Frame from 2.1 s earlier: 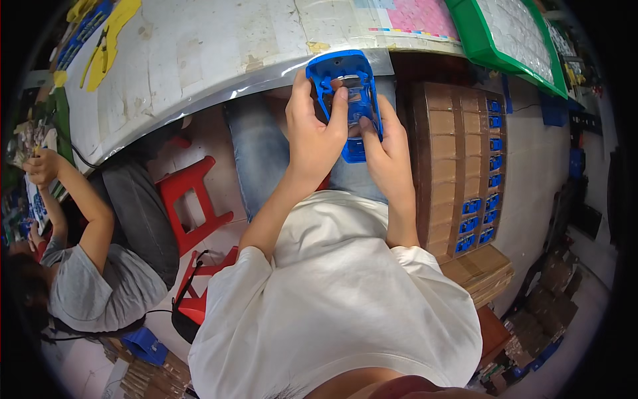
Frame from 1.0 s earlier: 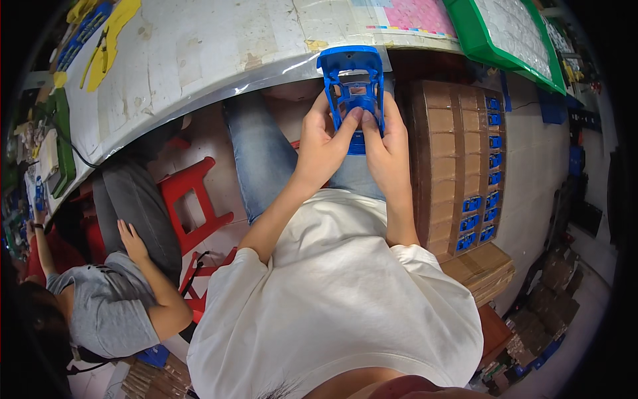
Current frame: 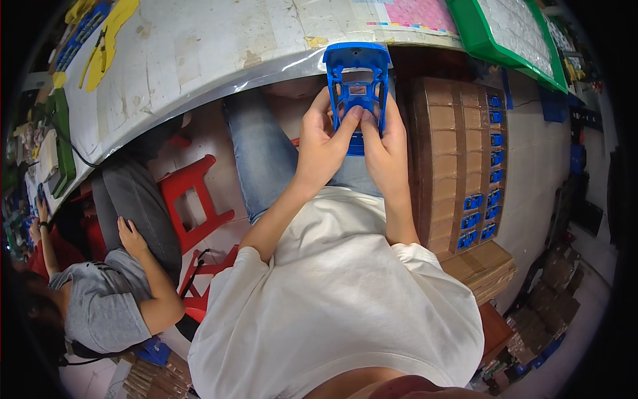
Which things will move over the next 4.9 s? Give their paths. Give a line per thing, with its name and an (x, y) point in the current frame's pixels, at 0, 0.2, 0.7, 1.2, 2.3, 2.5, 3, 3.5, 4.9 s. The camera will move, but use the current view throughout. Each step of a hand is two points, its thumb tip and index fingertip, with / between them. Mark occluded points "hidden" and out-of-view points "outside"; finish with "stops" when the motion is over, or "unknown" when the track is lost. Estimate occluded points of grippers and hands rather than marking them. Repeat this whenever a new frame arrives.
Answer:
blue toy car body shell: (357, 96) (348, 98) (351, 95) (355, 92) (343, 102) (348, 104) (352, 109) (349, 115) (338, 100)
left hand: (361, 109)/(358, 90) (354, 106)/(349, 89) (353, 117)/(328, 78) (349, 105)/(336, 78) (341, 89)/(331, 79) (343, 92)/(337, 75) (346, 98)/(330, 69) (346, 106)/(341, 84) (344, 107)/(337, 87)
right hand: (367, 109)/(361, 93) (361, 109)/(357, 93) (361, 113)/(358, 91) (362, 112)/(359, 84) (355, 109)/(353, 95) (359, 96)/(359, 90) (364, 99)/(364, 97) (361, 106)/(359, 99) (353, 116)/(346, 104)

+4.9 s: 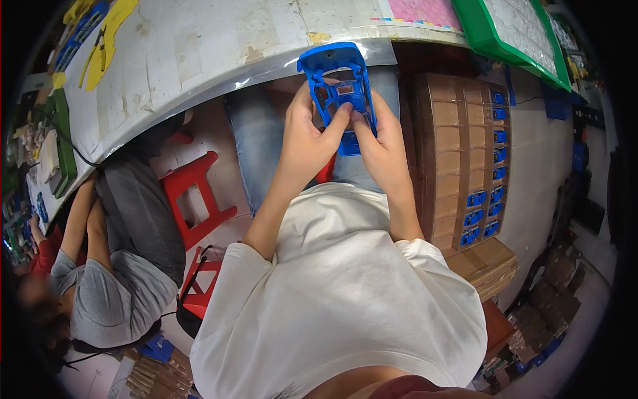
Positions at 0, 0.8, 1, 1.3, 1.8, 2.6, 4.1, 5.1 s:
blue toy car body shell: (340, 96) (333, 98) (326, 94) (292, 93) (96, 98) (107, 20) hidden hidden
thin white liner sheet: (521, 30) (521, 30) (521, 30) (521, 30) (521, 30) (521, 30) (513, 16) (544, 22)
left hand: (346, 104)/(339, 83) (322, 88)/(311, 70) (317, 79)/(305, 70) (269, 72)/(259, 68) (87, 95)/(78, 104) outside outside outside
right hand: (355, 112)/(348, 100) (347, 115)/(342, 104) (344, 115)/(339, 99) (311, 133)/(319, 96) (512, 65)/(511, 54) (546, 65)/(549, 72) (551, 59)/(557, 68) outside/(499, 10)

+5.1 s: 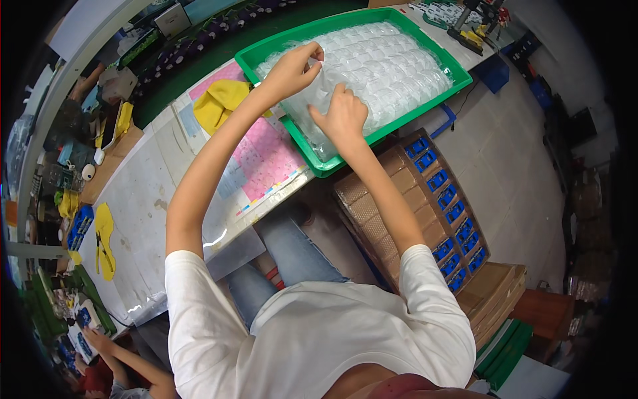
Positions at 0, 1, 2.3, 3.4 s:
thin white liner sheet: (359, 84) (357, 81) (357, 69) (361, 56)
left hand: (318, 65)/(318, 58) (288, 55)/(293, 56) (351, 10)/(347, 4) (406, 107)/(424, 96)
right hand: (315, 102)/(336, 99) (320, 110)/(325, 108) (398, 56)/(401, 59) (402, 75)/(419, 76)

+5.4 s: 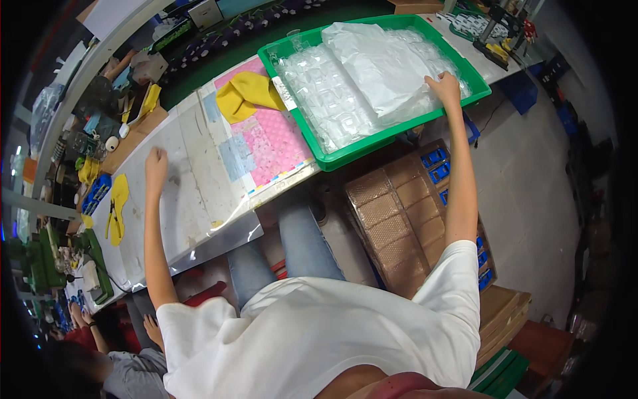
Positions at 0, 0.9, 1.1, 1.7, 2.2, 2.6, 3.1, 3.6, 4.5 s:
thin white liner sheet: (381, 68) (381, 72) (368, 70) (351, 76) (351, 90) (355, 88) (349, 85) (341, 93) (356, 38)
bunch of clear plastic windows: hidden hidden hidden hidden hidden hidden (345, 105) (342, 110) (378, 65)
clear plastic window piece: (159, 155) (166, 177) (166, 177) (166, 177) (166, 177) (166, 177) (166, 177) (166, 177) (155, 182)
left hand: (162, 149)/(160, 152) (257, 69)/(252, 57) (293, 47)/(291, 31) (364, 41)/(375, 11) (349, 44)/(355, 34) (340, 48)/(342, 38) (353, 65)/(356, 54) (353, 55)/(353, 51) (166, 175)/(153, 167)
right hand: (424, 78)/(439, 77) (430, 64)/(431, 56) (411, 59)/(408, 49) (367, 80)/(363, 74) (381, 94)/(381, 78) (395, 99)/(402, 91) (376, 61)/(376, 51) (353, 71)/(356, 48) (375, 6)/outside

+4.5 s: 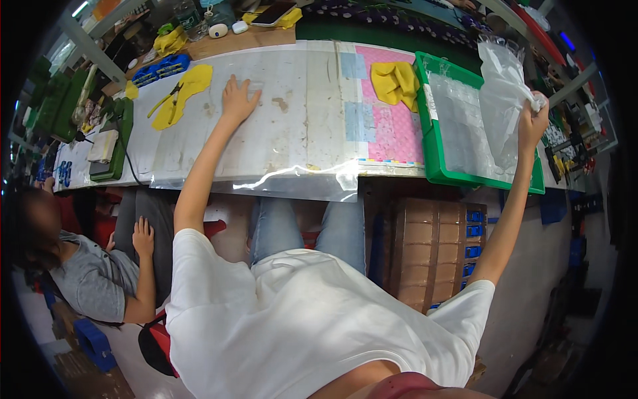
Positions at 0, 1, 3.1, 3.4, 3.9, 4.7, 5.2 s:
thin white liner sheet: (503, 105) (243, 89) hidden hidden (217, 93) (336, 230) hidden
bunch of clear plastic windows: (500, 130) (264, 103) (277, 98) (300, 97) (261, 87) stops
left hand: (259, 93)/(249, 78) (209, 101)/(192, 96) (327, 168)/(326, 140) (328, 139)/(325, 115) (234, 118)/(253, 84) (333, 265)/(332, 236) (159, 227)/(166, 224)
right hand: (528, 97)/(531, 91) (250, 66)/(256, 47) unknown

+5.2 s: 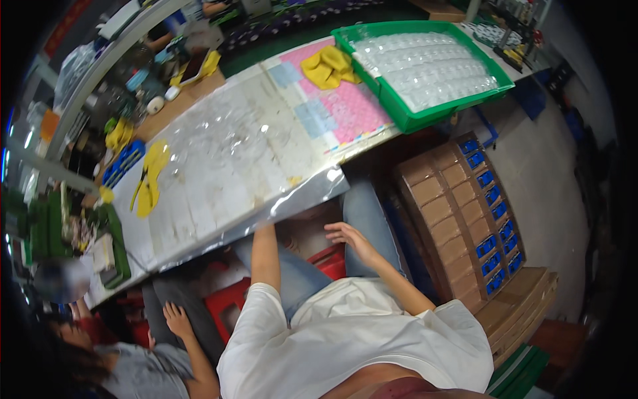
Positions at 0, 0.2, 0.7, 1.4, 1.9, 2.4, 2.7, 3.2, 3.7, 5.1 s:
bunch of clear plastic windows: (219, 145) (219, 145) (219, 145) (219, 145) (219, 145) (234, 129) (232, 134) (215, 152) (206, 147) (206, 147)
clear plastic window piece: (355, 33) (355, 33) (360, 40) (336, 25) (207, 137) hidden hidden hidden hidden hidden
left hand: (192, 307)/(198, 302) (187, 283)/(203, 282) (227, 227)/(254, 229) (294, 227)/(291, 217) (246, 209)/(245, 199) (214, 127)/(207, 116) (231, 105)/(221, 100) (201, 101)/(195, 95) (382, 71)/(382, 66) (391, 77)/(390, 77)
right hand: (348, 225)/(334, 225) (366, 209)/(355, 203) (355, 50)/(379, 35) (333, 30)/(333, 27) (208, 148)/(209, 139) (255, 120)/(261, 91) (251, 123)/(257, 100) (234, 138)/(236, 116) (447, 76)/(448, 70) (488, 73)/(489, 78)

